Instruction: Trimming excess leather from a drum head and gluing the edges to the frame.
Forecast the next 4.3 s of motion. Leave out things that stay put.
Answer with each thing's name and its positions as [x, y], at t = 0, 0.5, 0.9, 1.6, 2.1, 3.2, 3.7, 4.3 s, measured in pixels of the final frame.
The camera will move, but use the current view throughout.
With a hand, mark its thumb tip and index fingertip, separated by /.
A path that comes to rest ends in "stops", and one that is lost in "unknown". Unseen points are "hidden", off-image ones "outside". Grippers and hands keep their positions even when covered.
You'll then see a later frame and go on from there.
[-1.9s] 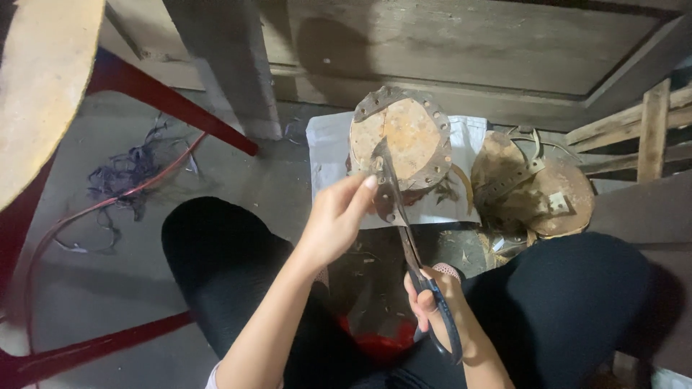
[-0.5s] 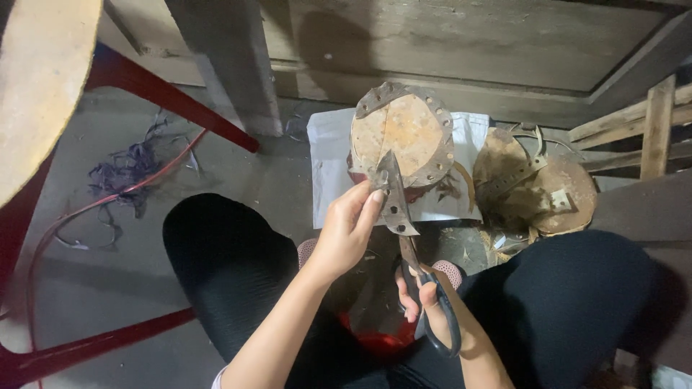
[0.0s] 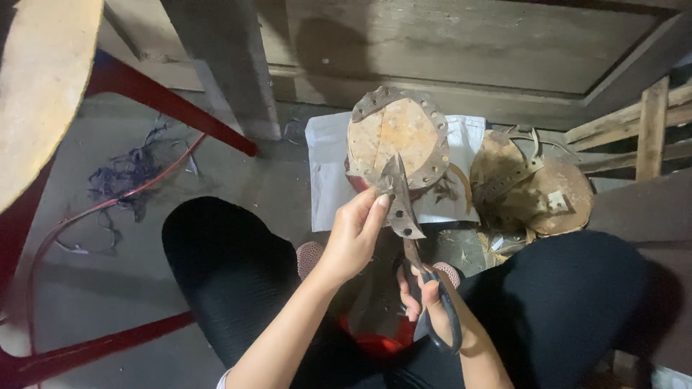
large scissors with blue-black handles: [412, 254] [432, 254] [432, 255] [433, 256] [439, 256] [451, 260] [468, 259] [483, 260]
short perforated leather piece: [398, 209] [416, 207] [420, 212] [423, 218] [431, 223] [452, 229] [476, 237] [486, 243]
left hand: [382, 196]/[373, 221] [401, 184]/[385, 210] [408, 186]/[392, 212] [413, 191]/[393, 216] [422, 195]/[401, 220] [444, 195]/[423, 217] [471, 202]/[446, 218] [487, 210]/[460, 225]
right hand: [434, 287]/[398, 294] [441, 286]/[425, 298] [446, 285]/[413, 292] [440, 289]/[418, 294] [443, 290]/[425, 294] [454, 290]/[430, 293] [476, 292]/[440, 294] [488, 292]/[448, 291]

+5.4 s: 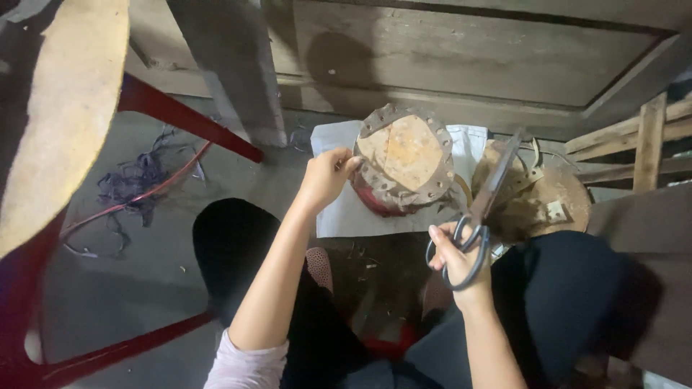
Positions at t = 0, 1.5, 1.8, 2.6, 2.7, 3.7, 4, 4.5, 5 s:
large scissors with blue-black handles: [477, 213] [373, 166] [374, 164] [408, 117] [389, 102] [360, 93] [360, 94] [375, 84] [573, 168]
left hand: [357, 160]/[355, 166] [355, 147]/[354, 145] [369, 173]/[360, 142] [369, 177]/[359, 140] [369, 178]/[359, 142] [370, 177]/[357, 142] [371, 178]/[355, 140] [369, 178]/[361, 140] [367, 176]/[363, 140]
right hand: [430, 230]/[432, 236] [381, 196]/[382, 190] [383, 193]/[384, 189] [408, 162]/[407, 149] [399, 139]/[403, 136] [380, 127]/[380, 113] [378, 127]/[379, 114] [386, 117]/[393, 98] [590, 188]/[519, 194]

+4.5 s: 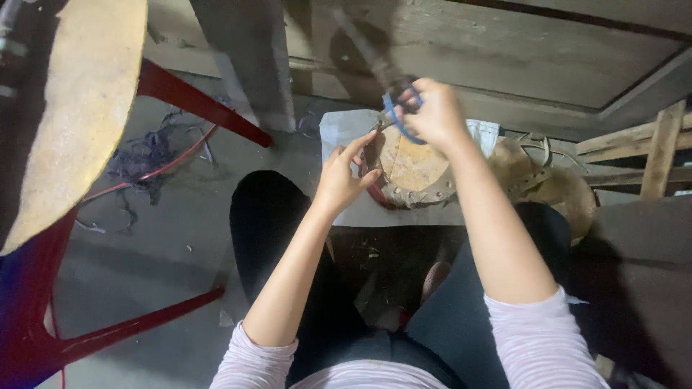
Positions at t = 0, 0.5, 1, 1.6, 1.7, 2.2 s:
large scissors with blue-black handles: [389, 79] [584, 182] [439, 210] [441, 220] [448, 228] [469, 233]
curved perforated leather strip: [404, 197] [404, 197] [404, 197] [392, 186] [399, 188] [427, 197]
left hand: [377, 173]/[372, 135] [376, 173]/[373, 136] [376, 173]/[368, 136] [368, 161]/[370, 149] [377, 164]/[378, 157] [415, 189]/[412, 194]
right hand: [399, 114]/[407, 94] [599, 204]/[527, 202] [446, 221]/[424, 236] [442, 246]/[432, 253] [449, 262]/[434, 256] [469, 287]/[453, 268]

